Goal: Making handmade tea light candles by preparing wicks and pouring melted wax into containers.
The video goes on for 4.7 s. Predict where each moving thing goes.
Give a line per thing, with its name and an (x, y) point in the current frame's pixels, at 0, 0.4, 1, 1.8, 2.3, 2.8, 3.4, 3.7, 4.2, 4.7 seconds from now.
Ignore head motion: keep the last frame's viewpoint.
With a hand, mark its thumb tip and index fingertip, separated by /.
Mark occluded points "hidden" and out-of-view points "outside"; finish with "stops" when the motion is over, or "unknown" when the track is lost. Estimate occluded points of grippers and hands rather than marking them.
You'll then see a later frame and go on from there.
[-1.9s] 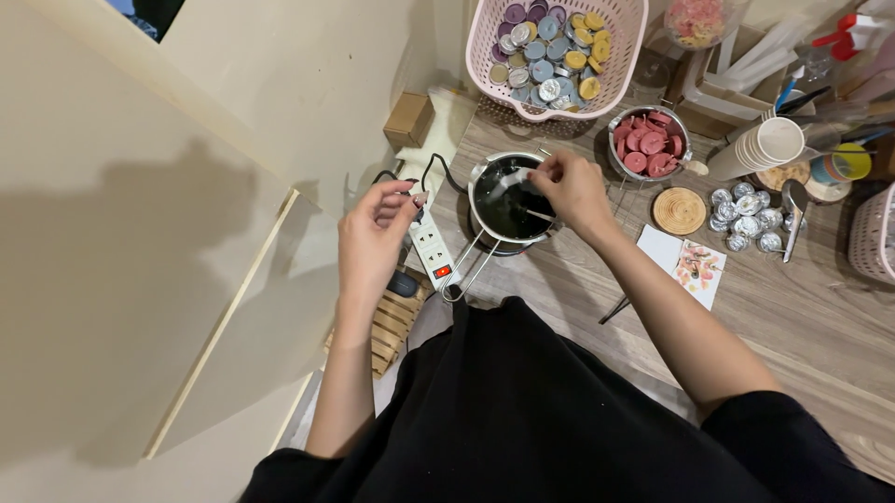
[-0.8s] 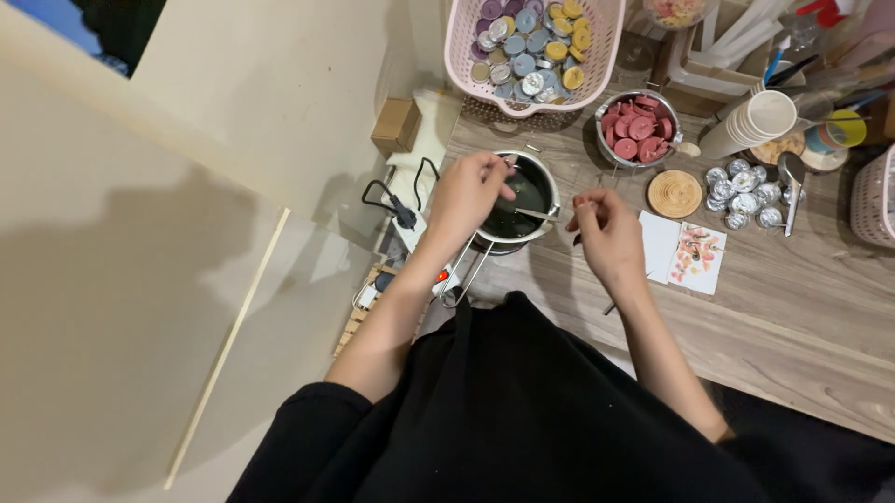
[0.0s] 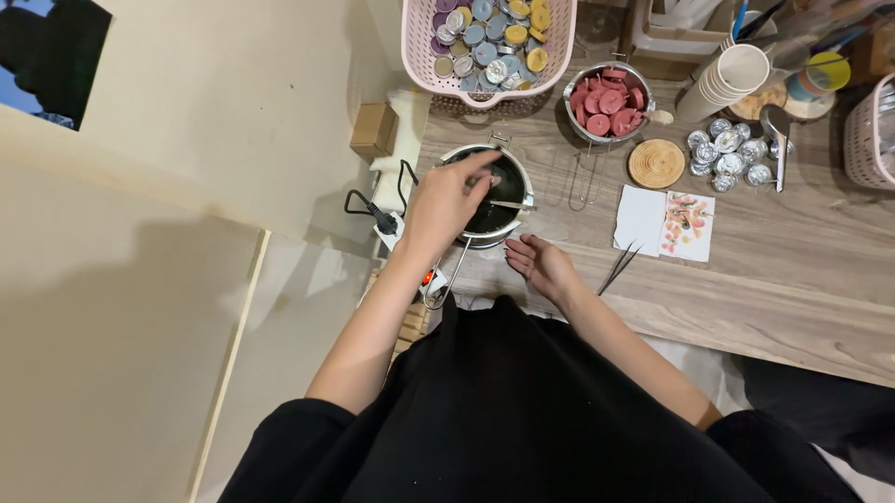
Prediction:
white power strip with red switch: (410, 253) (410, 253) (410, 253) (410, 253) (395, 251) (388, 256) (394, 260) (395, 259) (415, 256) (433, 263)
left hand: (496, 177)/(499, 158) (488, 172)/(487, 164) (464, 164)/(479, 132) (317, 182)/(259, 170) (427, 267)/(373, 237) (415, 279)/(366, 239) (417, 285)/(369, 245) (418, 286)/(370, 244) (443, 278)/(400, 231) (407, 264)/(366, 238)
right hand: (532, 237)/(518, 237) (543, 225)/(531, 231) (603, 207)/(631, 169) (508, 277)/(500, 256) (460, 320)/(449, 286) (435, 300)/(440, 263) (421, 271)/(423, 238) (434, 294)/(429, 265) (506, 289)/(511, 258) (532, 265)/(533, 254)

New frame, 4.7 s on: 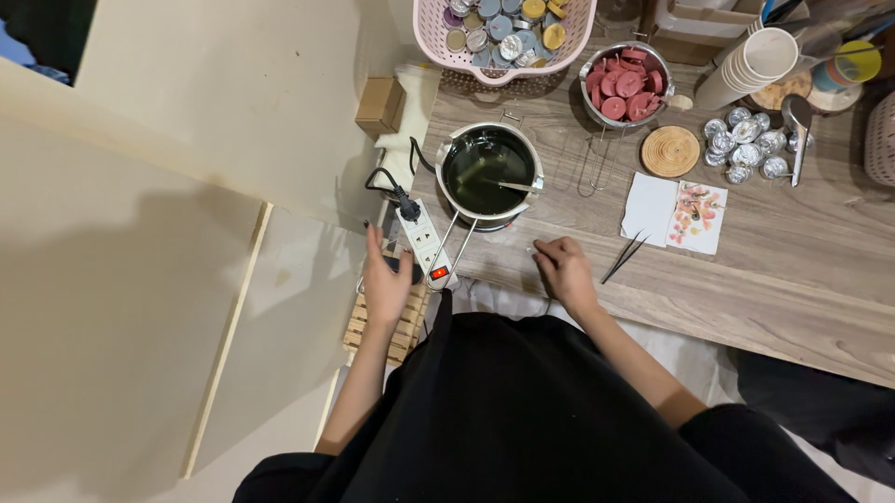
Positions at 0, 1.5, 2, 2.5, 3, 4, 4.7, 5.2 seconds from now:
left hand: (407, 252)/(366, 224) (432, 199)/(442, 202) (428, 197)/(433, 194) (434, 198)/(434, 189) (428, 199)/(430, 191) (434, 199)/(438, 186) (866, 226)/(850, 158) outside
right hand: (537, 256)/(538, 245) (534, 145)/(536, 141) (543, 276)/(546, 248) (521, 278)/(525, 249) (601, 151)/(596, 144) (495, 164)/(489, 147) (733, 222)/(700, 177) outside

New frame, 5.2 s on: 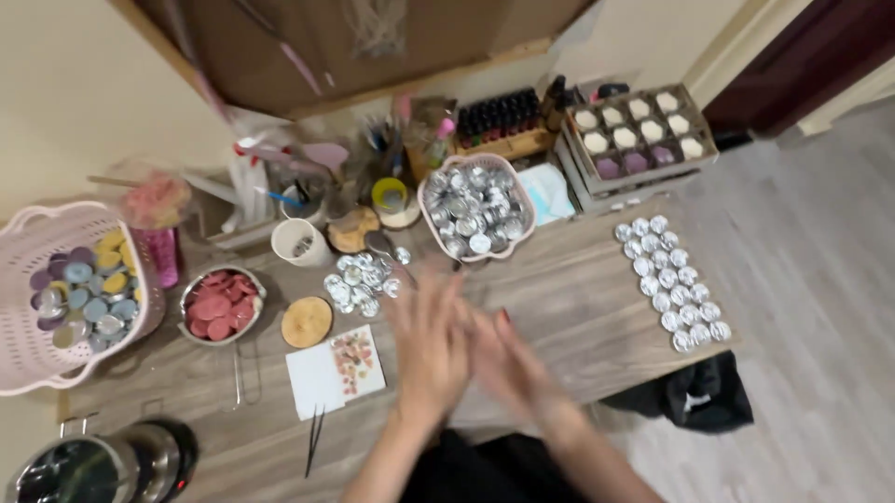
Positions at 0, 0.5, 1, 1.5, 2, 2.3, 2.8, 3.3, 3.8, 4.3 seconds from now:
wooden stirring stick: (189, 474) (189, 474) (189, 474) (189, 474) (189, 474) (189, 474) (189, 474) (199, 479) (197, 472) (134, 489)
left hand: (463, 316)/(453, 274) (440, 265)/(377, 243) (445, 267)/(362, 251) (376, 346)/(378, 338) (299, 419)/(298, 397) (221, 475)/(279, 453) outside outside outside outside
right hand: (503, 322)/(465, 298) (567, 180)/(586, 185) (574, 249)/(564, 248) (518, 253)/(497, 288) (450, 320)/(445, 343) (385, 355)/(390, 387) (315, 417)/(317, 418) outside/(191, 495) outside/(170, 493) outside

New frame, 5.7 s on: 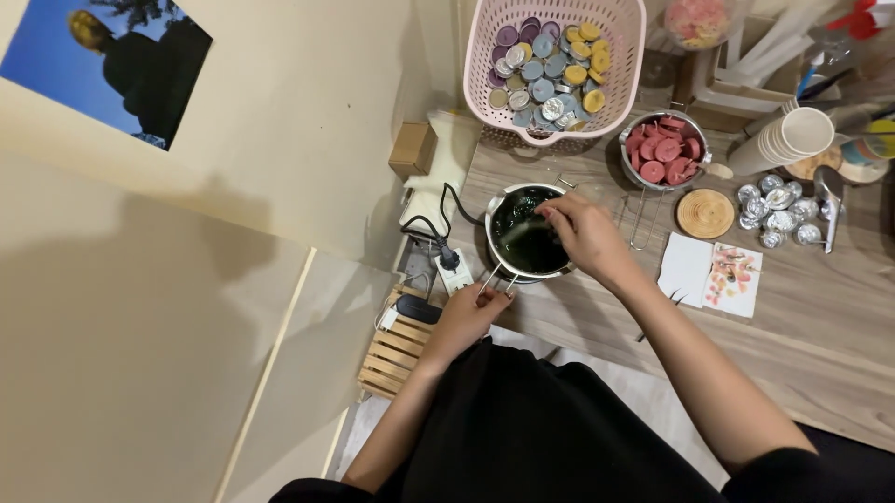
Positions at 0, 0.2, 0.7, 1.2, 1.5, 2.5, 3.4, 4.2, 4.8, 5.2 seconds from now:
wooden stirring stick: (537, 221) (544, 227) (569, 225) (516, 244) (531, 207) (537, 210) (536, 205) (544, 218) (522, 213) (547, 240)
right hand: (549, 213)/(541, 211) (558, 214)/(549, 209) (581, 214)/(579, 212) (523, 244)/(518, 238) (528, 202)/(524, 196) (534, 196)/(529, 192) (534, 196)/(530, 192) (538, 212)/(538, 209) (519, 211)/(519, 206) (551, 234)/(544, 231)

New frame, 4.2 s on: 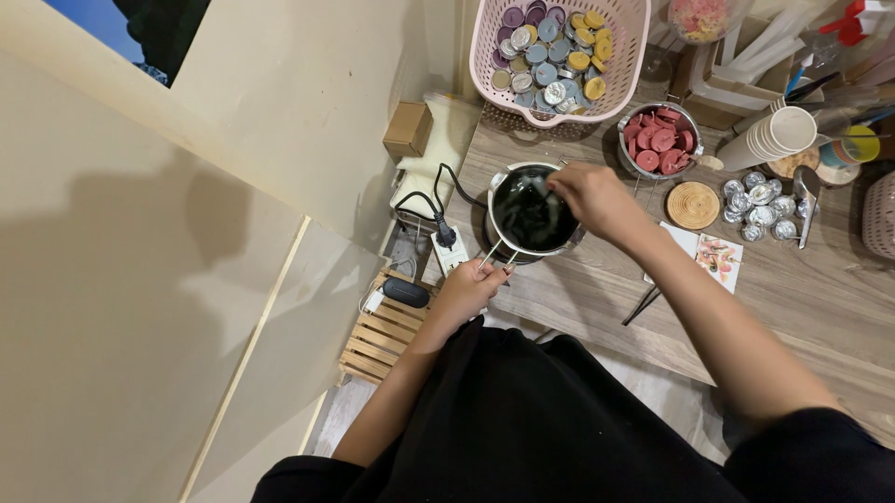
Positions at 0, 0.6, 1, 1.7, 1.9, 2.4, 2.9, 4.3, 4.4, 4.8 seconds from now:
wooden stirring stick: (550, 197) (529, 190) (552, 219) (559, 219) (533, 208) (565, 204) (530, 199) (546, 200) (545, 192) (568, 210)
right hand: (551, 186)/(550, 184) (532, 183)/(532, 179) (564, 208)/(556, 206) (569, 208)/(561, 205) (540, 201)/(533, 197) (571, 195)/(567, 193) (532, 196)/(527, 190) (559, 196)/(548, 192) (556, 185)/(547, 181) (580, 203)/(571, 203)

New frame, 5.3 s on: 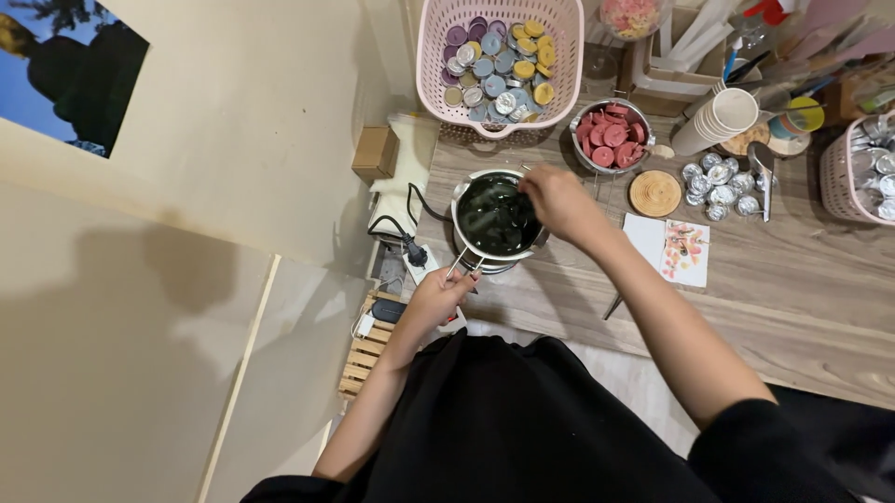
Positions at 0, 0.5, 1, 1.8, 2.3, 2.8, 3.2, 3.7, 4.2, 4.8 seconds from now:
wooden stirring stick: (520, 200) (509, 202) (499, 213) (500, 219) (508, 230) (519, 203) (494, 231) (527, 218) (480, 206) (533, 209)
right hand: (527, 186)/(523, 186) (517, 190)/(508, 185) (505, 206)/(496, 203) (500, 210)/(489, 202) (515, 219)/(507, 220) (523, 191)/(520, 190) (501, 228)/(491, 225) (534, 208)/(531, 211) (479, 191)/(475, 192) (535, 197)/(536, 193)

